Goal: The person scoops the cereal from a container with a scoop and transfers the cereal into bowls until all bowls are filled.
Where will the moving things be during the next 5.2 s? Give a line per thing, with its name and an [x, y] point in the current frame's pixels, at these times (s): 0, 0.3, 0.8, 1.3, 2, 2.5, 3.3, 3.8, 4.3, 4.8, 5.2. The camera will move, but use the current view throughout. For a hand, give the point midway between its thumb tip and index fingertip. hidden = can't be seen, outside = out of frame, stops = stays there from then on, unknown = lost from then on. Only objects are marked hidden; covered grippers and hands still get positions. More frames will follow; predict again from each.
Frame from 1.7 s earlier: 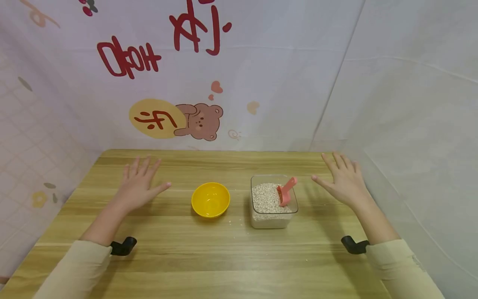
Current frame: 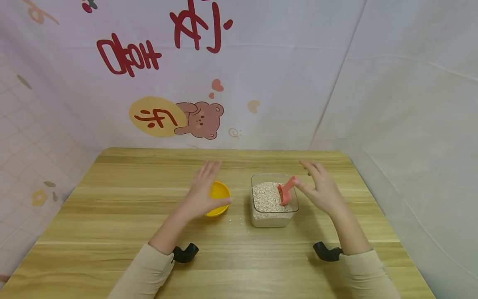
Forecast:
left hand: [227, 180] [240, 182] [256, 189] [260, 190] [261, 192] stops
right hand: [298, 171] [295, 173] [290, 177] [289, 179] [290, 182] [292, 188] stops

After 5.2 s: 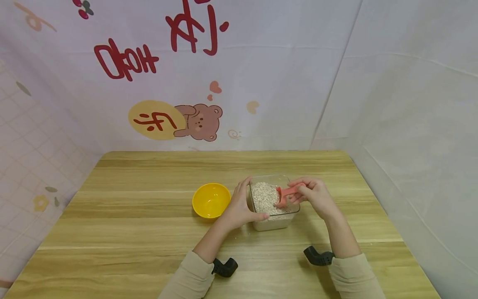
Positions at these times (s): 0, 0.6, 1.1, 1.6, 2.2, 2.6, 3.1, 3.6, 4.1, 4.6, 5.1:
pink plastic scoop: [284, 194] [283, 194] [281, 195] [281, 196] [282, 194] [285, 192] [287, 190] [288, 189] [288, 189] [286, 186] [282, 183]
left hand: [261, 196] [261, 196] [261, 196] [261, 196] [261, 196] [261, 196] [261, 195] [261, 196] [258, 198] [249, 199] [235, 197]
right hand: [294, 187] [294, 187] [295, 190] [295, 192] [299, 192] [304, 191] [305, 190] [307, 190] [308, 189] [307, 187] [303, 184]

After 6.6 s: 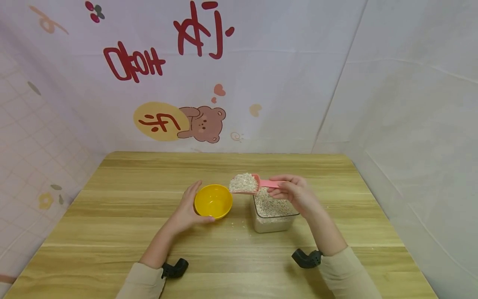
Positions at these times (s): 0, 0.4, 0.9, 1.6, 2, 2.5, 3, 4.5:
pink plastic scoop: [255, 184] [249, 184] [243, 185] [236, 187] [234, 187] [231, 189] stops
right hand: [274, 182] [267, 183] [261, 182] [251, 182] [247, 182] [241, 183] stops

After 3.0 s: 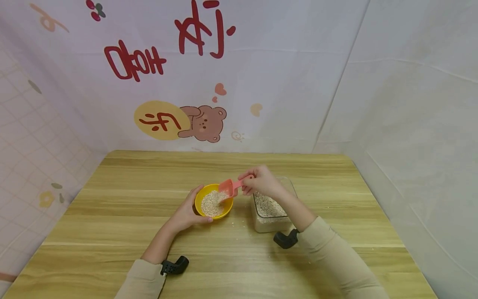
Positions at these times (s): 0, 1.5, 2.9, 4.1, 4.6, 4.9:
pink plastic scoop: [232, 188] [231, 189] [252, 185] [284, 186] [290, 189] [291, 191]
left hand: [208, 203] [208, 203] [211, 197] [239, 195] [253, 198] [258, 199]
right hand: [240, 183] [242, 184] [268, 182] [300, 186] [306, 189] [306, 190]

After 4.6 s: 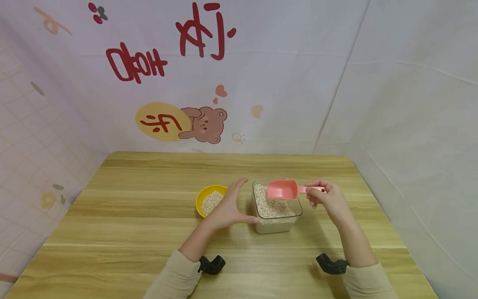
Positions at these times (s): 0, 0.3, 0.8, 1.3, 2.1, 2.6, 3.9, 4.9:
pink plastic scoop: [291, 189] [291, 192] [291, 192] [289, 194] [286, 194] [282, 194] [278, 195] [283, 194]
right hand: [307, 189] [306, 190] [306, 190] [303, 192] [298, 194] [293, 193] [288, 193] [296, 194]

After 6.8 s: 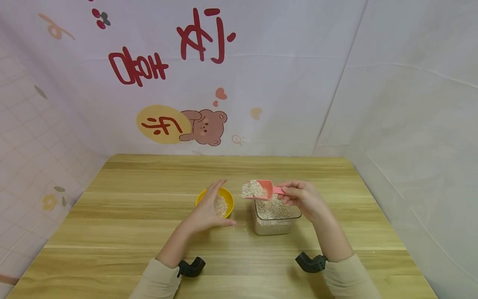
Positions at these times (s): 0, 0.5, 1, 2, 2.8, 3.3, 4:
pink plastic scoop: [267, 189] [257, 190] [250, 190] [237, 191] stops
left hand: [232, 201] [217, 202] [208, 205] unknown
right hand: [280, 190] [269, 190] [261, 189] [246, 189] [239, 189] stops

